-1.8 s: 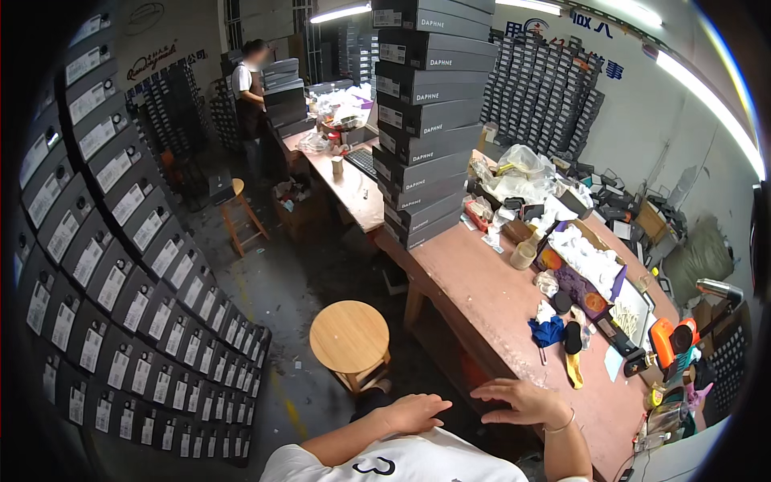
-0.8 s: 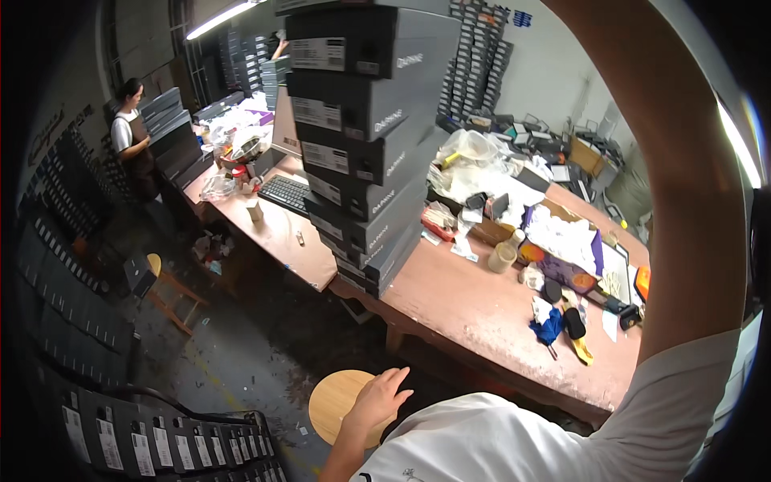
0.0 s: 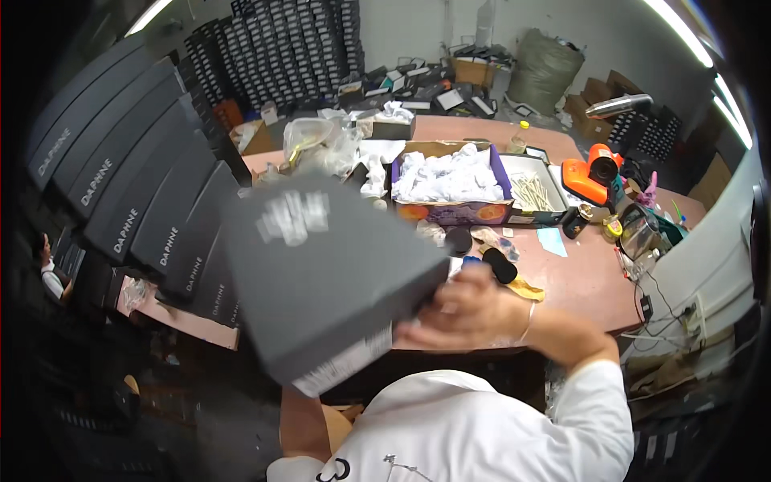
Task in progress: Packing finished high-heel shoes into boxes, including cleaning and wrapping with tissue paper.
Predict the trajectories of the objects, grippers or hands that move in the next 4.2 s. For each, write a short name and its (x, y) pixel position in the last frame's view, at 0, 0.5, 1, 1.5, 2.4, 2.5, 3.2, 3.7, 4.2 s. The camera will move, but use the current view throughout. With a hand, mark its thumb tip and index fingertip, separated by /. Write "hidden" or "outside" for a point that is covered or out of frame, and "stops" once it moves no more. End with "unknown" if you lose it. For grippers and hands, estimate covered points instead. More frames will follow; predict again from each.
dark gray shoebox base: (349, 325) (383, 332) (398, 319) (405, 316) stops
gray shoebox lid with white interior: (325, 265) (382, 326) (396, 310) (311, 308) stops
black pointed high-heel shoe: hidden hidden hidden hidden (390, 305) (373, 303) (355, 337) (362, 333) (366, 346)
left hand: (268, 288)/(298, 267) (358, 336)/(354, 336) (368, 331)/(372, 333) (325, 311)/(321, 293) (381, 324)/(372, 310) (382, 316)/(376, 309) (355, 324)/(369, 332) (360, 321)/(374, 320) (367, 339)/(378, 343)
right hand: (424, 324)/(399, 323) (407, 347)/(408, 331) (413, 314)/(431, 305) (414, 340)/(419, 324) (397, 346)/(405, 339) (383, 340)/(391, 333) (367, 316)/(360, 302) (358, 312)/(358, 286) (364, 326)/(357, 306)

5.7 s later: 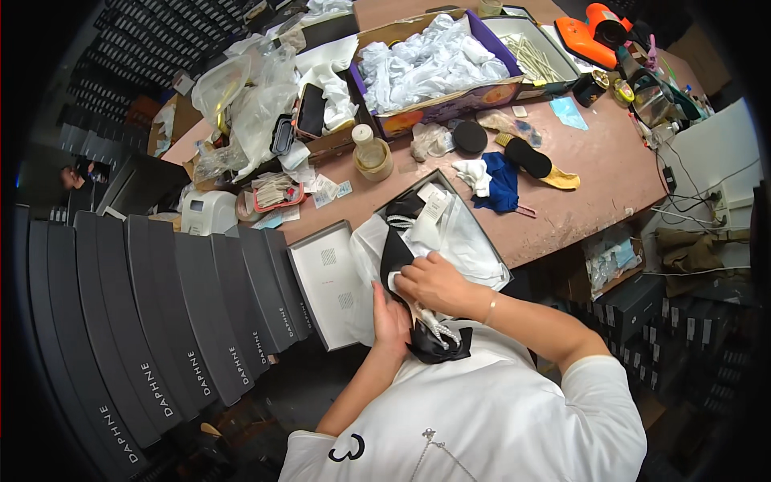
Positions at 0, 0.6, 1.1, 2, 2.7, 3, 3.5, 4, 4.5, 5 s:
black pointed high-heel shoe: (416, 304) (412, 305) (414, 307) (408, 313) (409, 311) (410, 307) (344, 280) stops
black pointed high-heel shoe: (406, 210) (406, 210) (406, 210) (406, 210) (406, 210) (406, 210) (406, 210) (429, 223) (420, 205) (435, 266)
white paper tag: (434, 206) (434, 206) (434, 206) (434, 206) (434, 206) (434, 206) hidden hidden hidden (446, 255)
left hand: (372, 281)/(414, 278) (389, 288)/(401, 279) (379, 293)/(405, 284) (381, 297)/(414, 300) (384, 293)/(418, 299) (387, 288)/(419, 294) (435, 229)/(435, 209) (421, 232)/(426, 227) (406, 211)/(412, 199) (434, 267)/(436, 254)
right hand: (415, 292)/(405, 284) (426, 289)/(418, 281) (404, 311)/(405, 304) (391, 278)/(374, 250) (395, 291)/(387, 256) (398, 287)/(388, 239) (512, 227)/(509, 222) (466, 245)/(462, 220) (451, 243)/(464, 197) (459, 223)/(450, 197)

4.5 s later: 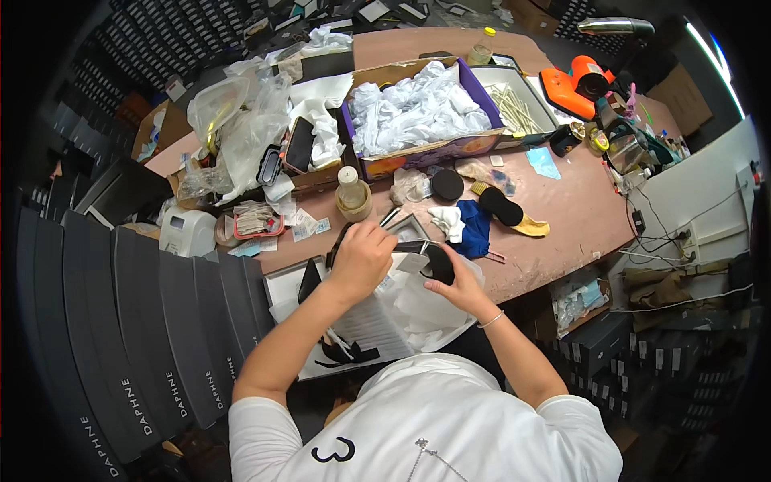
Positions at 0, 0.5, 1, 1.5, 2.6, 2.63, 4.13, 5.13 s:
black pointed high-heel shoe: (401, 249) (410, 305) (396, 317) (391, 334) (378, 335) (379, 335) (374, 340) (387, 336)
white toe insert: hidden hidden (398, 282) (386, 303) (396, 308) (396, 308) (364, 316) (375, 312)
white paper tag: hidden (418, 299) (418, 293) hidden hidden hidden (389, 292) (389, 292)
left hand: (387, 254)/(394, 243) (408, 306)/(410, 294) (394, 323)/(401, 308) (361, 307)/(388, 302) (351, 322)/(379, 313) (354, 321)/(380, 313) (351, 331)/(375, 329) (367, 326)/(391, 324)
right hand: (425, 286)/(440, 243) (435, 267)/(428, 242) (426, 305)/(420, 276) (386, 305)/(380, 265) (415, 311)/(412, 293) (414, 312)/(410, 295) (404, 253)/(401, 242) (381, 320)/(375, 295)

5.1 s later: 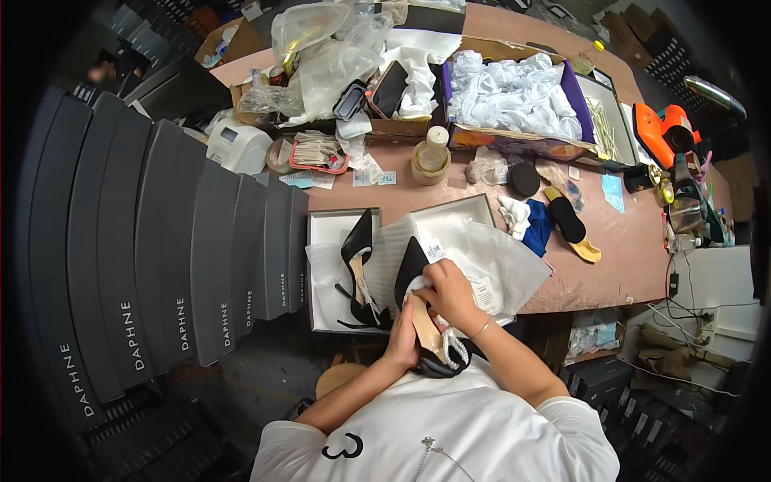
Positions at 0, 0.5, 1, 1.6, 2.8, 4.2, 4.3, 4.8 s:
black pointed high-heel shoe: (359, 269) (359, 269) (359, 269) (351, 269) (365, 272) (437, 279) (453, 278) (457, 272)
black pointed high-heel shoe: (423, 313) (410, 317) (439, 318) (453, 282) (452, 283) (515, 283) stops
white toe insert: (419, 286) (406, 292) (440, 293) hidden hidden hidden hidden hidden
black polishing sponge: (566, 219) (566, 219) (566, 219) (566, 219) (566, 219) (563, 215) (557, 217) (525, 178)
left hand: (405, 297)/(429, 302) (392, 304)/(416, 309) (426, 300)/(441, 308) (359, 282)/(334, 270) (357, 279)/(345, 282) (439, 296)/(446, 298) (454, 299)/(460, 298) (474, 298)/(471, 295)
right hand: (422, 295)/(426, 268) (457, 241)/(457, 225) (448, 231)/(443, 221) (461, 210)/(462, 193) (446, 306)/(455, 291) (553, 231)/(567, 212) (555, 230)/(568, 207) (522, 194)/(523, 179)

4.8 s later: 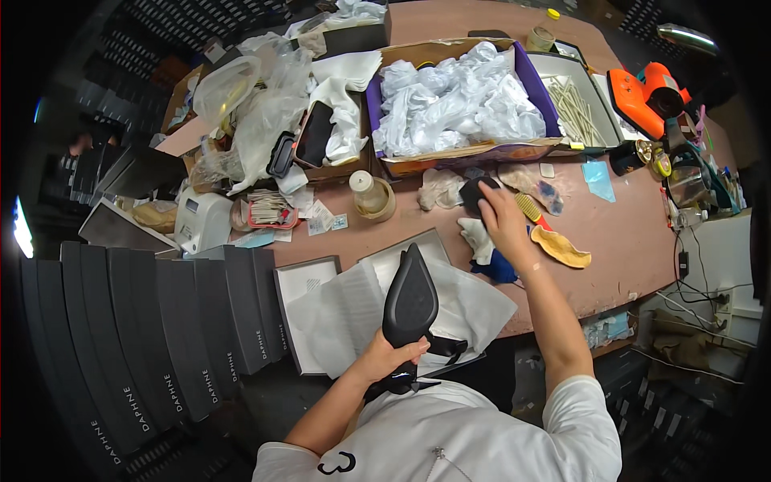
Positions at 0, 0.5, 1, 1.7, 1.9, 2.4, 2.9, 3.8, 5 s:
black pointed high-heel shoe: (407, 317) (384, 350) (360, 354) (328, 334) (334, 329) (324, 311) stops
black pointed high-heel shoe: (442, 345) (442, 345) (442, 345) (442, 345) (442, 345) (442, 345) (418, 315) (384, 364) (397, 306)
white ribbed foam sheet: (345, 312) (345, 312) (345, 312) (345, 312) (345, 312) (345, 312) (345, 312) (345, 312) (364, 325)
black polishing sponge: (478, 195) (393, 294) (364, 316) (357, 372) (358, 356) (431, 303) (480, 194) (397, 351) (521, 247)
round black polish tin: (473, 202) (473, 202) (473, 202) (473, 202) (473, 202) (473, 202) (473, 202) (473, 202) (431, 235)
left hand: (425, 344)/(423, 340) (398, 378)/(396, 366) (343, 357)/(375, 354) (284, 317)/(325, 314) (281, 312)/(323, 310) (407, 339)/(416, 333) (418, 323)/(416, 313) (409, 385)/(407, 405) (373, 318)/(372, 292)
right hand: (475, 216)/(474, 198) (381, 352)/(387, 348) (356, 344)/(355, 336) (376, 389)/(350, 381) (377, 383)/(354, 373) (433, 319)/(436, 300) (486, 202)/(485, 186) (396, 362)/(399, 360) (435, 256)/(422, 215)

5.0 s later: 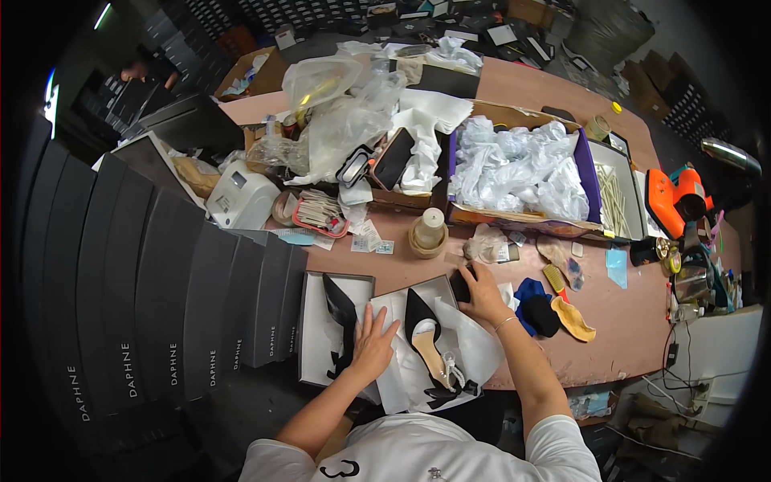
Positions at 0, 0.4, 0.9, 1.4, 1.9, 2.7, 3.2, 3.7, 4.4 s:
white ribbed foam sheet: (388, 349) (386, 324) stops
small clear bottle: hidden hidden hidden hidden hidden (434, 307) (438, 373) (455, 359) (460, 326)
black bottle cap: hidden hidden hidden hidden hidden (461, 304) (454, 371) (474, 354) (490, 316)
left hand: (392, 345)/(398, 321) (353, 238)/(346, 220) (343, 194)/(342, 182) (341, 183)/(339, 171) (341, 181)/(340, 171) (367, 219)/(364, 194) (441, 387)/(451, 363) (438, 334)/(463, 341) (451, 306)/(471, 321)
right hand: (462, 303)/(463, 263) (436, 256)/(434, 238) (380, 182)/(377, 173) (363, 183)/(365, 179) (366, 183)/(369, 179) (448, 304)/(460, 297) (436, 379)/(453, 369) (462, 364)/(480, 352) (487, 322)/(497, 310)

